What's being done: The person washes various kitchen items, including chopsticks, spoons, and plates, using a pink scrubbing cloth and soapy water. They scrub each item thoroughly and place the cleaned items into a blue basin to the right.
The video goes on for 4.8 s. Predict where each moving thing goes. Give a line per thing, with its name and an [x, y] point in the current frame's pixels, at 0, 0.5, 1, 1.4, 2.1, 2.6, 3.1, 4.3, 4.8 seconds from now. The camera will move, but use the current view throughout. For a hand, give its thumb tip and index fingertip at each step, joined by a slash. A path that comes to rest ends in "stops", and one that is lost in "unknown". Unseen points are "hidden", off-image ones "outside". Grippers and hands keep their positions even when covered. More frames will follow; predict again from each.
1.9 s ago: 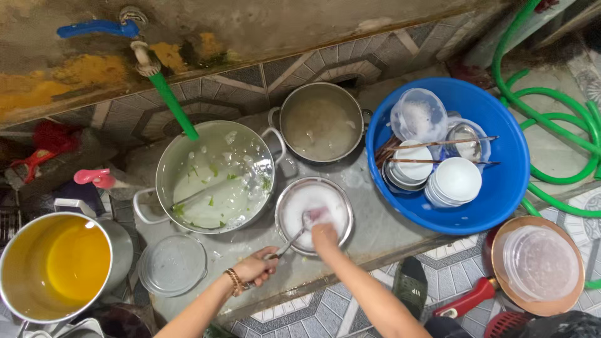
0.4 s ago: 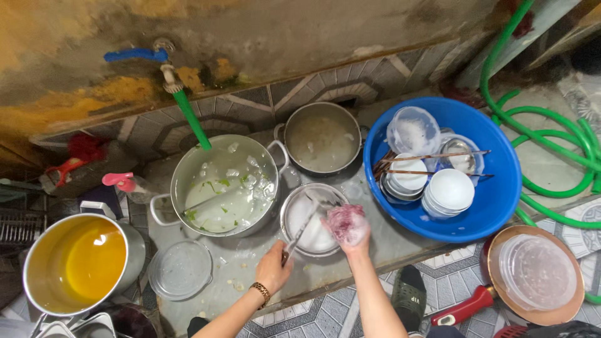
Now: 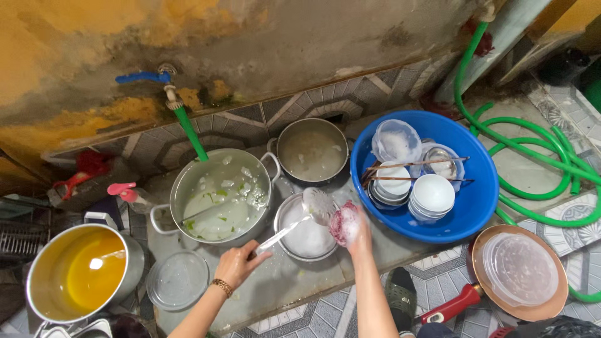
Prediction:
pink scrubbing cloth: [345, 224] [317, 187] [318, 175] [322, 180] [302, 192] [337, 199] [293, 224] [394, 179] [350, 190]
metal slotted spoon: [300, 221] [296, 225] [304, 221] [299, 228] [298, 186] [290, 194] [293, 184] [404, 153] [404, 153]
left hand: [268, 256]/[254, 254] [289, 248]/[278, 256] [292, 254]/[282, 260] [293, 250]/[285, 257] [289, 242]/[283, 251] [285, 241]/[278, 237] [275, 226]/[290, 235] [270, 200]/[271, 195] [211, 219]/[211, 215]
right hand: [361, 210]/[350, 209] [297, 198]/[296, 184] [310, 159]/[311, 155] [304, 186]/[312, 173] [300, 191]/[300, 186] [352, 188]/[343, 184] [283, 233]/[290, 211] [385, 174]/[390, 169] [341, 195]/[343, 185]

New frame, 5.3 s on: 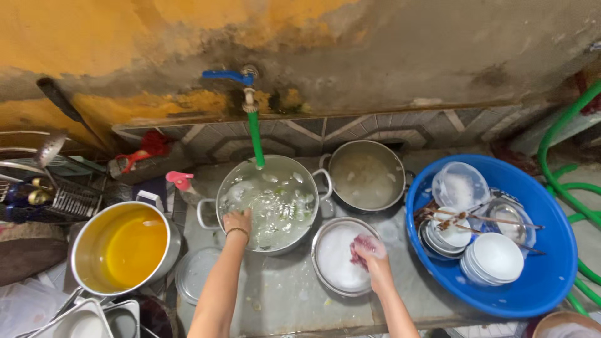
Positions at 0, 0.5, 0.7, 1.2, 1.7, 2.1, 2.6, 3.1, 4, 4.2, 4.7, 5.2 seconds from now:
pink scrubbing cloth: [366, 250] [358, 255] [353, 253] [353, 243] [367, 218] [352, 231] [353, 252] [351, 262] [343, 254] [362, 243] [356, 233] [355, 219]
metal ladle: hidden hidden [259, 198] [273, 188] [370, 217] [366, 219] [323, 246] [334, 259] [339, 260] [328, 257] [350, 255] [354, 252]
left hand: [248, 216]/[247, 213] [268, 213]/[270, 201] [270, 213]/[268, 209] [281, 223]/[277, 219] [348, 258]/[353, 265] [340, 258]/[334, 254] [325, 256]/[319, 249] [328, 266]/[330, 264] [327, 266]/[330, 260] [329, 261]/[322, 245] [342, 271]/[344, 275] [341, 265]/[339, 273]
right hand: [358, 248]/[360, 240] [346, 256]/[347, 246] [346, 255]/[347, 245] [365, 235]/[353, 231] [366, 213]/[361, 214] [345, 227]/[341, 228] [352, 246]/[348, 244] [350, 256]/[351, 249] [340, 255]/[341, 252] [359, 262]/[357, 253] [349, 233]/[355, 225] [343, 222]/[348, 218]

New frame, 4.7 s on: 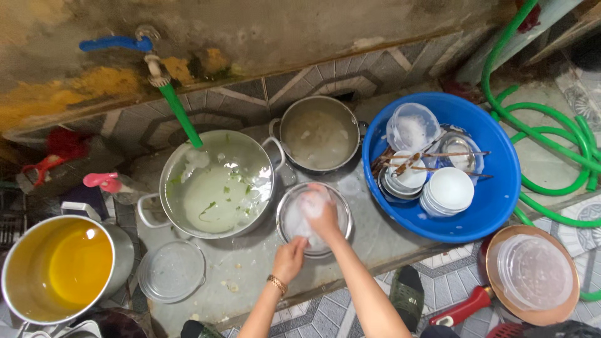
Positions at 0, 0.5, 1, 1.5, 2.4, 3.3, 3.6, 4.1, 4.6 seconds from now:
pink scrubbing cloth: [312, 202] [310, 187] [311, 208] [307, 214] [412, 163] [312, 228] [315, 229] [283, 236] [298, 212]
metal ladle: [306, 225] [308, 222] [315, 198] [324, 176] [417, 147] stops
small white plate: hidden hidden hidden hidden hidden [220, 189] [209, 196] [304, 235] [305, 229]
left hand: [303, 241]/[306, 245] [301, 236]/[301, 244] [301, 222]/[303, 225] [284, 212]/[290, 227] [240, 203]/[233, 195] [213, 197]/[208, 201] [196, 203]/[190, 202] [279, 231]/[281, 231] [284, 229]/[284, 237]
right hand: [304, 203]/[310, 193] [298, 192]/[303, 188] [308, 198]/[307, 202] [300, 211]/[301, 204] [403, 161]/[422, 152] [314, 251]/[310, 236] [313, 230]/[313, 220] [273, 241]/[272, 218] [289, 215]/[294, 196]

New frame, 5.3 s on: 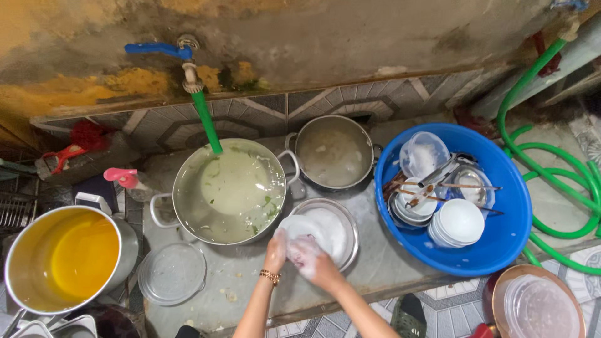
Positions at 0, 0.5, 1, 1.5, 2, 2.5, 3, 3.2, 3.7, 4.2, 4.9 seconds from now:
pink scrubbing cloth: [302, 252] [345, 225] [327, 228] [324, 236] [327, 230] [327, 230] [327, 230] [327, 230] [319, 239] [308, 228] [294, 230]
small white plate: [306, 239] [315, 229] [310, 223] [301, 220] [360, 213] [442, 241] [420, 240] stops
large white plate: [234, 183] [234, 183] [234, 183] [234, 183] [234, 183] [234, 183] [234, 183] [230, 180] [163, 189] [272, 238] [323, 250]
left hand: [281, 230]/[289, 240] [300, 239]/[303, 236] [298, 242]/[299, 233] [287, 233]/[287, 229] [317, 215]/[326, 212] [237, 205]/[230, 206] [239, 203]/[236, 207] [231, 199]/[231, 203] [180, 211]/[175, 201] [251, 219]/[258, 239] [285, 232]/[288, 229]
right hand: [298, 262]/[296, 244] [330, 225]/[338, 220] [321, 220]/[325, 213] [326, 222]/[317, 236] [374, 228]/[371, 217] [464, 242]/[459, 240] [441, 244]/[438, 246] [419, 225]/[421, 221] [314, 260]/[309, 247] [306, 226]/[298, 224] [288, 237]/[290, 215]

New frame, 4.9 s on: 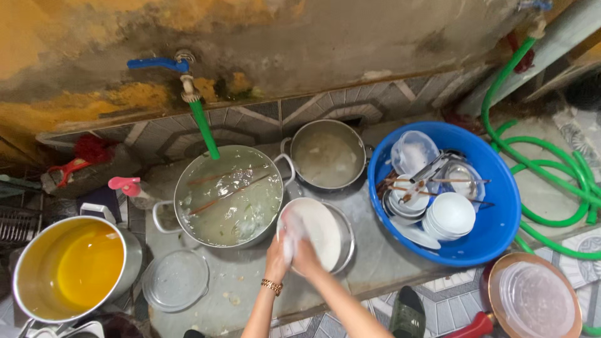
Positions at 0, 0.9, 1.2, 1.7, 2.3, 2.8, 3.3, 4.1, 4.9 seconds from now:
pink scrubbing cloth: [291, 230] [351, 239] [354, 237] [312, 219] [335, 211] [321, 206] [312, 199] hidden [318, 255]
large white plate: [311, 234] [319, 230] [316, 233] [312, 240] [311, 238] [306, 234] [310, 244] [357, 222] [497, 223]
left hand: [283, 235]/[287, 232] [283, 217]/[289, 221] [279, 223]/[286, 224] [279, 228]/[285, 231] [275, 227]/[280, 234] [270, 225]/[276, 223] [272, 234]/[279, 233] [303, 201]/[315, 203] [331, 226]/[337, 225]
right hand: [287, 239]/[287, 217] [335, 241]/[335, 231] [350, 225]/[349, 221] [306, 220]/[304, 211] [329, 201]/[322, 199] [315, 195]/[311, 194] [304, 196]/[302, 198] [380, 217]/[373, 203] [513, 215]/[522, 213]

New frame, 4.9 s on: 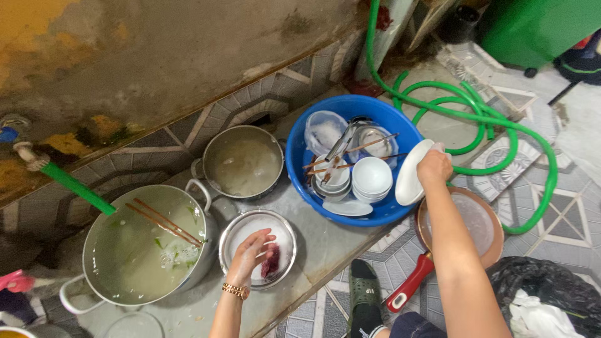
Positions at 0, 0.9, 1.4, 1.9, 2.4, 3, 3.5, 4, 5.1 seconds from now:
pink scrubbing cloth: [270, 260] [270, 260] [277, 263] [258, 245] [213, 246] [234, 214] [268, 183] [323, 171] [280, 257]
large white plate: [414, 173] [387, 194] stops
pair of wooden chopsticks: [164, 223] [164, 223] [153, 228] [151, 241] [178, 234] [206, 222] [223, 208] hidden [370, 147]
left hand: [262, 235]/[270, 230] [162, 236]/[165, 221] [139, 239]/[143, 237] [147, 252]/[145, 241] [166, 262]/[175, 268] [198, 256]/[207, 264] [210, 242]/[221, 258] [179, 249]/[182, 247] [142, 259]/[144, 265]
right hand: [428, 160]/[435, 154] [281, 246]/[271, 237] [267, 264]/[272, 253] [264, 232]/[256, 234] [218, 240]/[216, 231] [235, 213]/[231, 210] [262, 182]/[257, 179] [325, 168]/[322, 163] [271, 264]/[273, 250]

